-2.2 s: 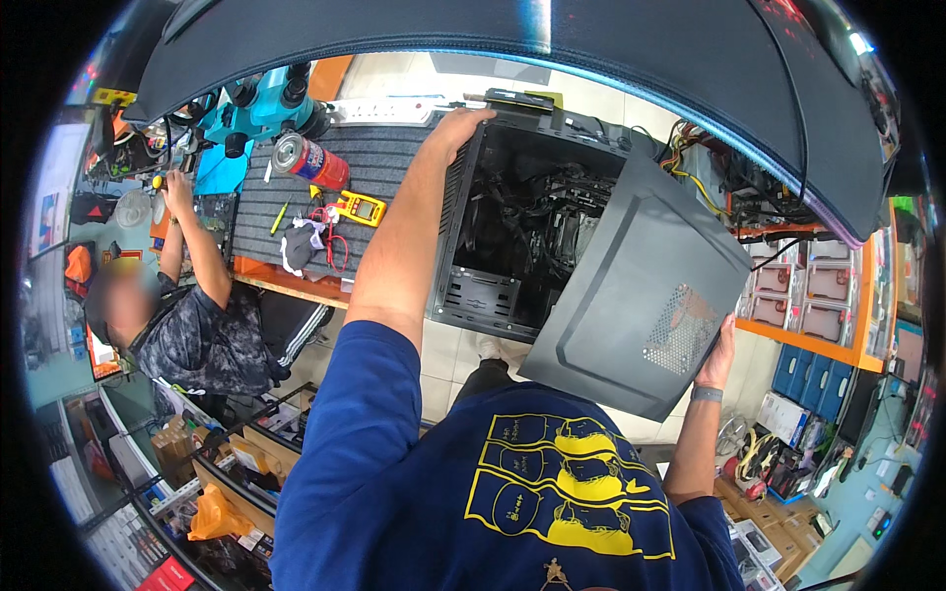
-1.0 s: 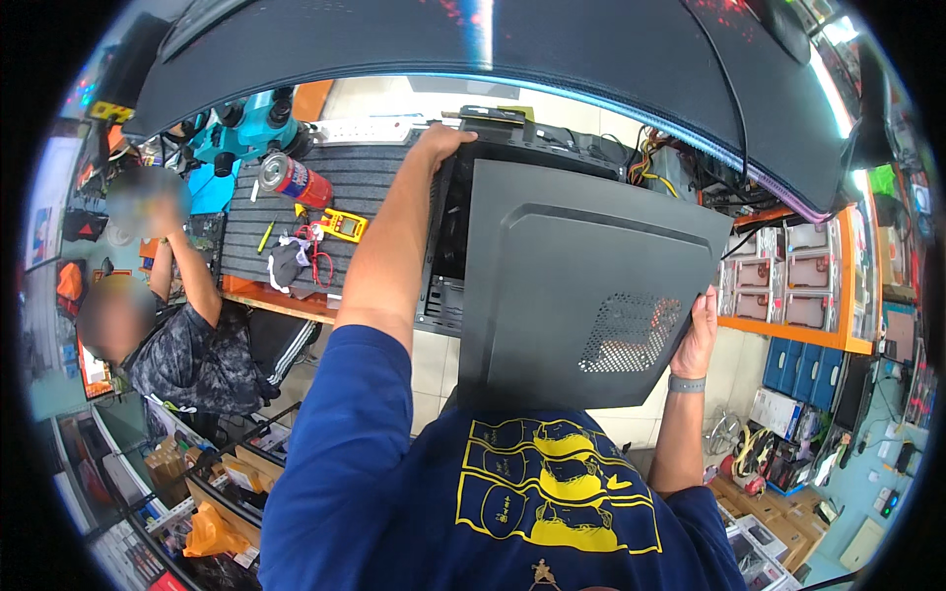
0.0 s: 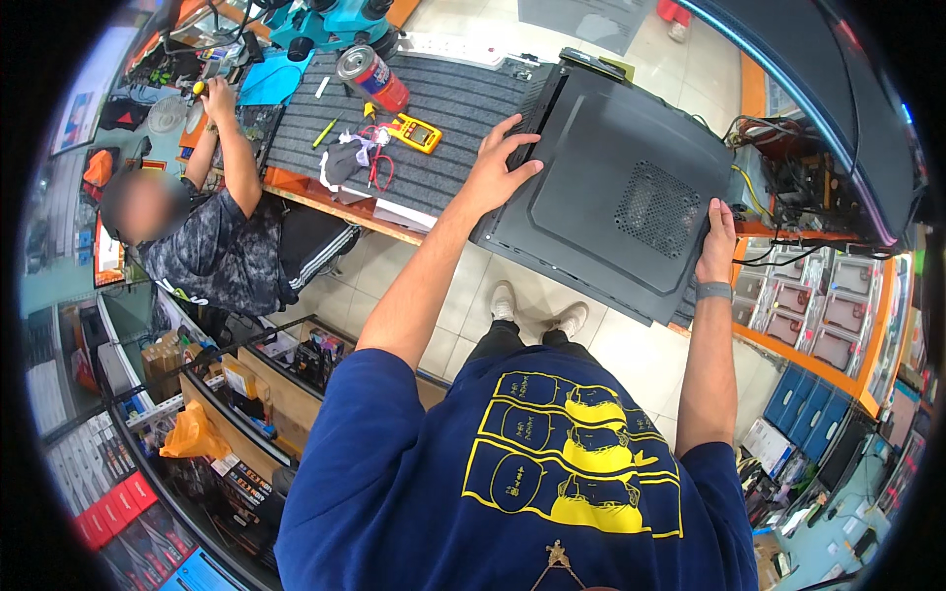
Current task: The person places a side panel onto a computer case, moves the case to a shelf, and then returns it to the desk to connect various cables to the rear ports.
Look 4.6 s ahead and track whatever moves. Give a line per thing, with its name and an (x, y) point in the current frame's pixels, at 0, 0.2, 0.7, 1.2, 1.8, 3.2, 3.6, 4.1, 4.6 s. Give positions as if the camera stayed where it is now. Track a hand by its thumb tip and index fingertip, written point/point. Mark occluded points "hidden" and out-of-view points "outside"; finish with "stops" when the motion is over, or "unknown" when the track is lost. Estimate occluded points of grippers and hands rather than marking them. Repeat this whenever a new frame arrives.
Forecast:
dark gray vented side panel: (613, 195) (614, 193) (611, 192) (603, 193) (598, 186) (594, 190) (602, 183) (612, 195) (628, 213)
left hand: (540, 168)/(539, 140) (537, 168)/(536, 141) (531, 172)/(531, 148) (525, 168)/(504, 130) (527, 162)/(506, 132) (543, 159)/(515, 134) (548, 158)/(532, 123) (538, 151)/(520, 129) (535, 145)/(506, 134)
right hand: (715, 202)/(711, 197) (714, 201)/(711, 196) (710, 199)/(709, 197) (673, 197)/(710, 183) (602, 145)/(620, 107) (588, 80)/(596, 86) (638, 106)/(650, 103) (696, 216)/(689, 217) (720, 206)/(708, 191)

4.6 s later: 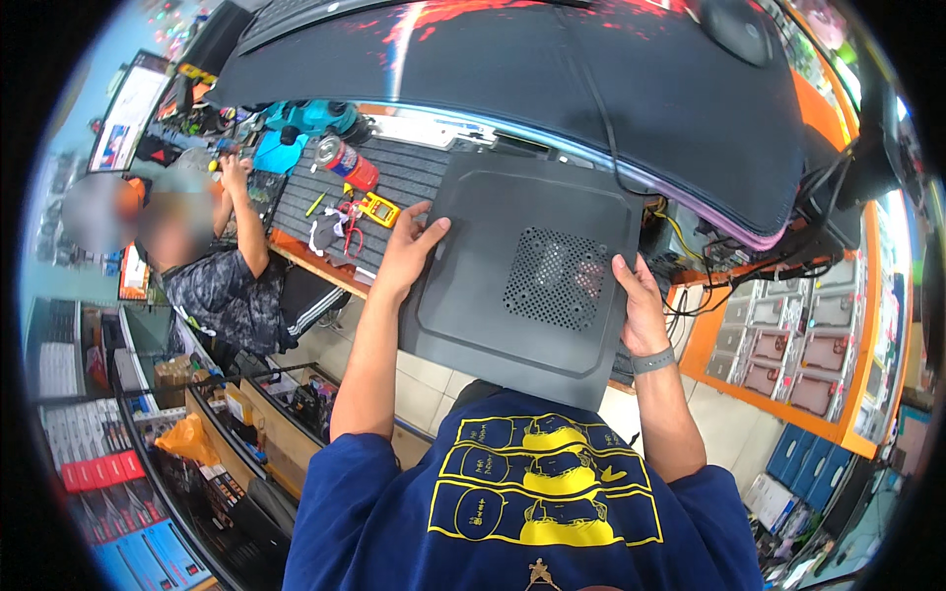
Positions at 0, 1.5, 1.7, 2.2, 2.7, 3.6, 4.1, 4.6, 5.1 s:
dark gray vented side panel: (522, 275) (328, 344) (314, 378) (292, 386) (299, 391) (327, 393) (325, 375) (336, 330) (336, 339)
left hand: (440, 221)/(429, 212) (219, 314)/(247, 311) (229, 318)/(244, 331) (218, 335)/(254, 334) (219, 347)/(254, 333) (240, 315)/(275, 314) (231, 290)/(267, 302) (199, 315)/(230, 316) (191, 327)/(225, 327)
right hand: (613, 257)/(605, 243) (486, 337)/(446, 328) (401, 432)/(370, 407) (338, 462)/(311, 445) (346, 448)/(341, 446) (361, 430)/(339, 417) (348, 427)/(326, 400) (464, 321)/(449, 264) (500, 391)/(497, 324)

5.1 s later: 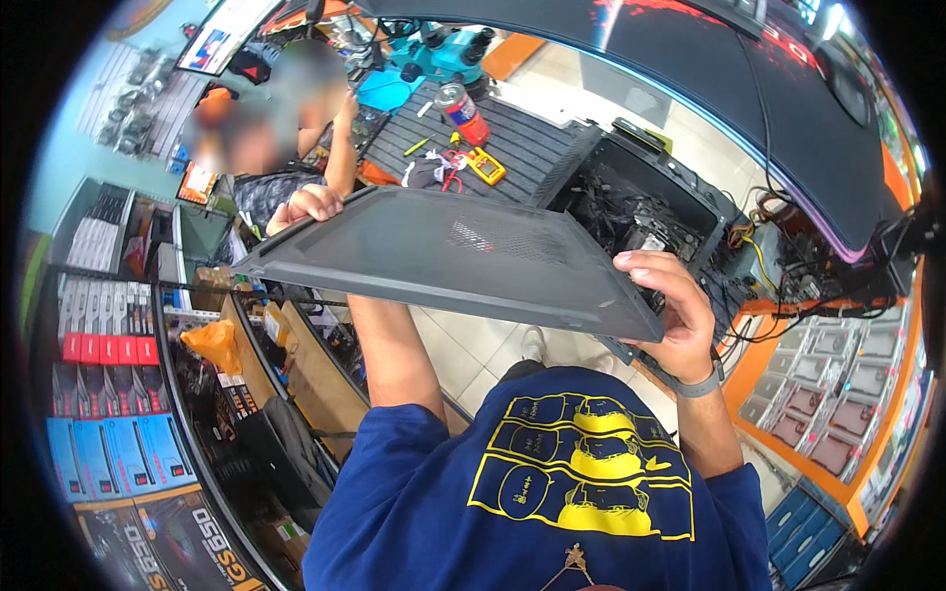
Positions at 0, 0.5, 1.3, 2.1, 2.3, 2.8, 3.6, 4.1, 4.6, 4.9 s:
dark gray vented side panel: (458, 254) (471, 265) (651, 268) (631, 240) (628, 240) (626, 239) (621, 246) (602, 235) (617, 245) (609, 247)
black computer case: (628, 222) (628, 222) (628, 222) (628, 222) (628, 222) (628, 222) (628, 222) (594, 230) (611, 240) (606, 244)
left hand: (276, 215)/(318, 223) (271, 233)/(311, 235) (530, 203)/(537, 194) (598, 191)/(581, 163) (598, 192)/(582, 161) (607, 161)/(593, 141) (609, 147)/(592, 142) (570, 188)/(570, 173) (572, 186)/(562, 160) (540, 169)/(545, 175)
right hand: (615, 340)/(633, 273) (615, 326)/(629, 271) (744, 355)/(750, 337) (673, 272)/(718, 276) (673, 273)/(717, 273) unknown

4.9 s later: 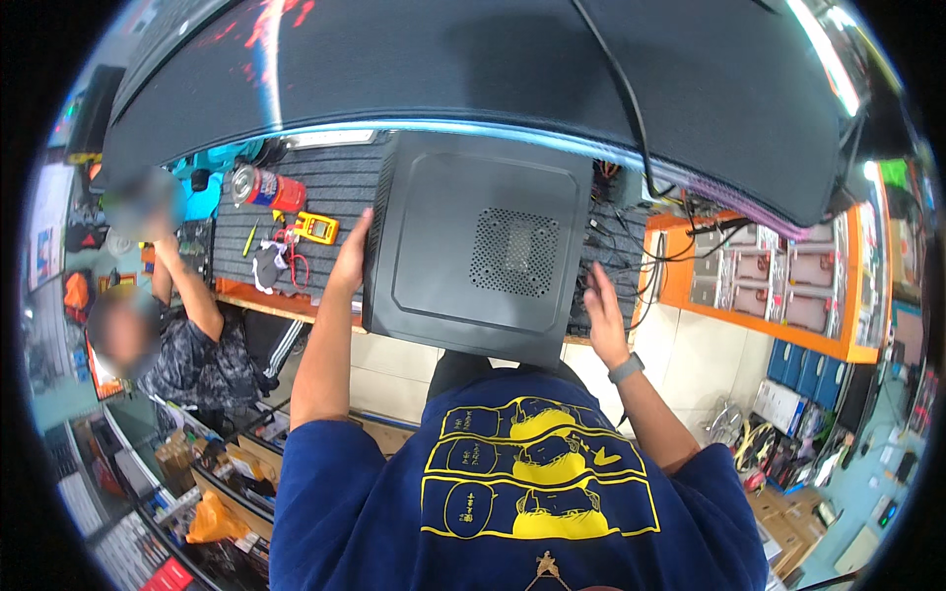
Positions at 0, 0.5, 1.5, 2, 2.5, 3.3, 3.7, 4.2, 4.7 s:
dark gray vented side panel: (480, 244) (491, 247) (447, 340) (450, 315) (442, 392) (727, 586) (769, 581) outside outside
black computer case: (475, 248) (485, 250) (439, 270) (453, 261) (467, 330) outside (724, 590) outside outside
left hand: (368, 210)/(379, 206) (388, 147)/(412, 150) (267, 211)/(330, 175) (369, 246)/(441, 221) (446, 268)/(526, 274) (702, 559)/(730, 536) (790, 524)/(790, 522) (821, 556)/(813, 560) (810, 580)/(801, 587)
right hand: (595, 290)/(599, 264) (534, 364)/(560, 338) (570, 246)/(593, 251) (495, 308)/(574, 241) (475, 403)/(583, 352) outside/(690, 587) outside outside outside

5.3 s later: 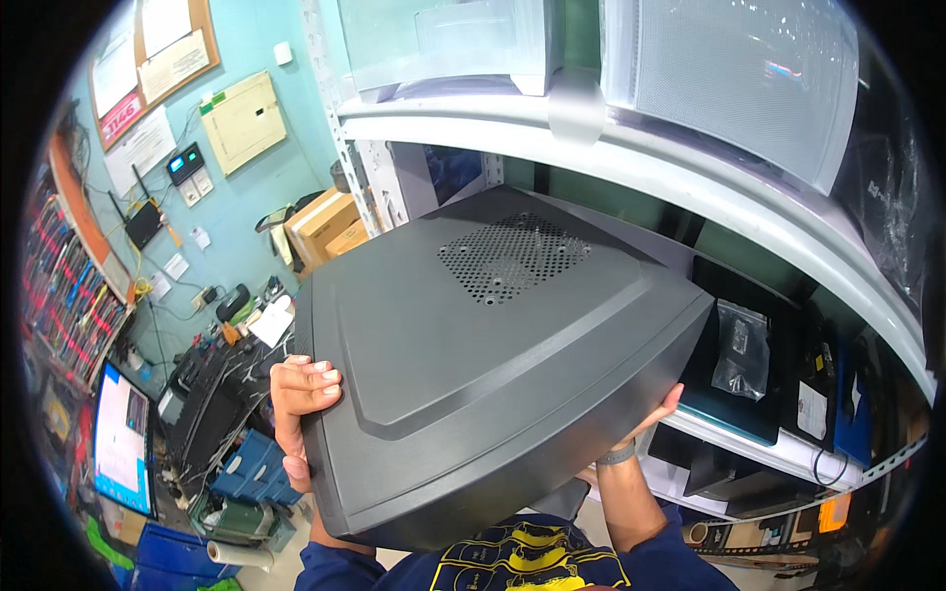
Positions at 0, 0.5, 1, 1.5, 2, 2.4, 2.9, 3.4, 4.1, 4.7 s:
dark gray vented side panel: (480, 325) (474, 288) (507, 273) (524, 210) hidden hidden hidden hidden hidden hidden
black computer case: (488, 369) (482, 325) (520, 302) (521, 258) hidden hidden hidden hidden hidden hidden
left hand: (288, 470)/(331, 397) (317, 402)/(356, 348) (467, 359)/(457, 330) (526, 247)/(514, 240) (522, 336)/(554, 315) (560, 574)/(559, 563) outside outside unknown
right hand: (677, 388)/(638, 352) (604, 391)/(544, 375) (578, 405)/(523, 426) (614, 487)/(572, 489) (582, 572)/(592, 577) outside outside unknown

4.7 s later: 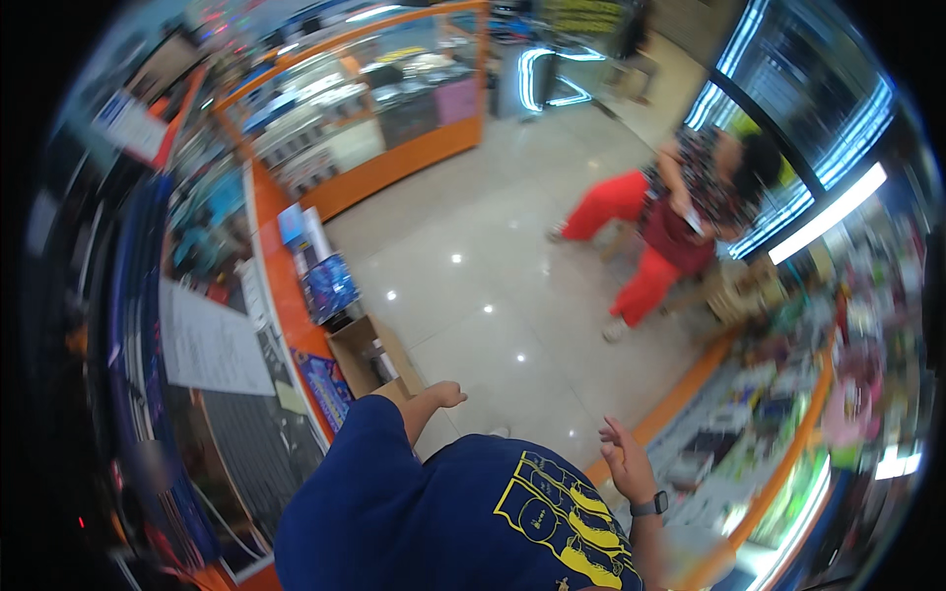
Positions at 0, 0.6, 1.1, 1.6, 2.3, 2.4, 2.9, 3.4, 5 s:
left hand: (468, 398)/(455, 400) (458, 414)/(457, 424) (436, 269)/(437, 281) (419, 42)/(419, 45) outside/(380, 2) outside/(376, 4) outside/(373, 9) (376, 5)/outside unknown
right hand: (610, 446)/(614, 423) (625, 293)/(631, 298) (512, 138)/(514, 140) (513, 7)/(509, 14) outside outside outside outside outside

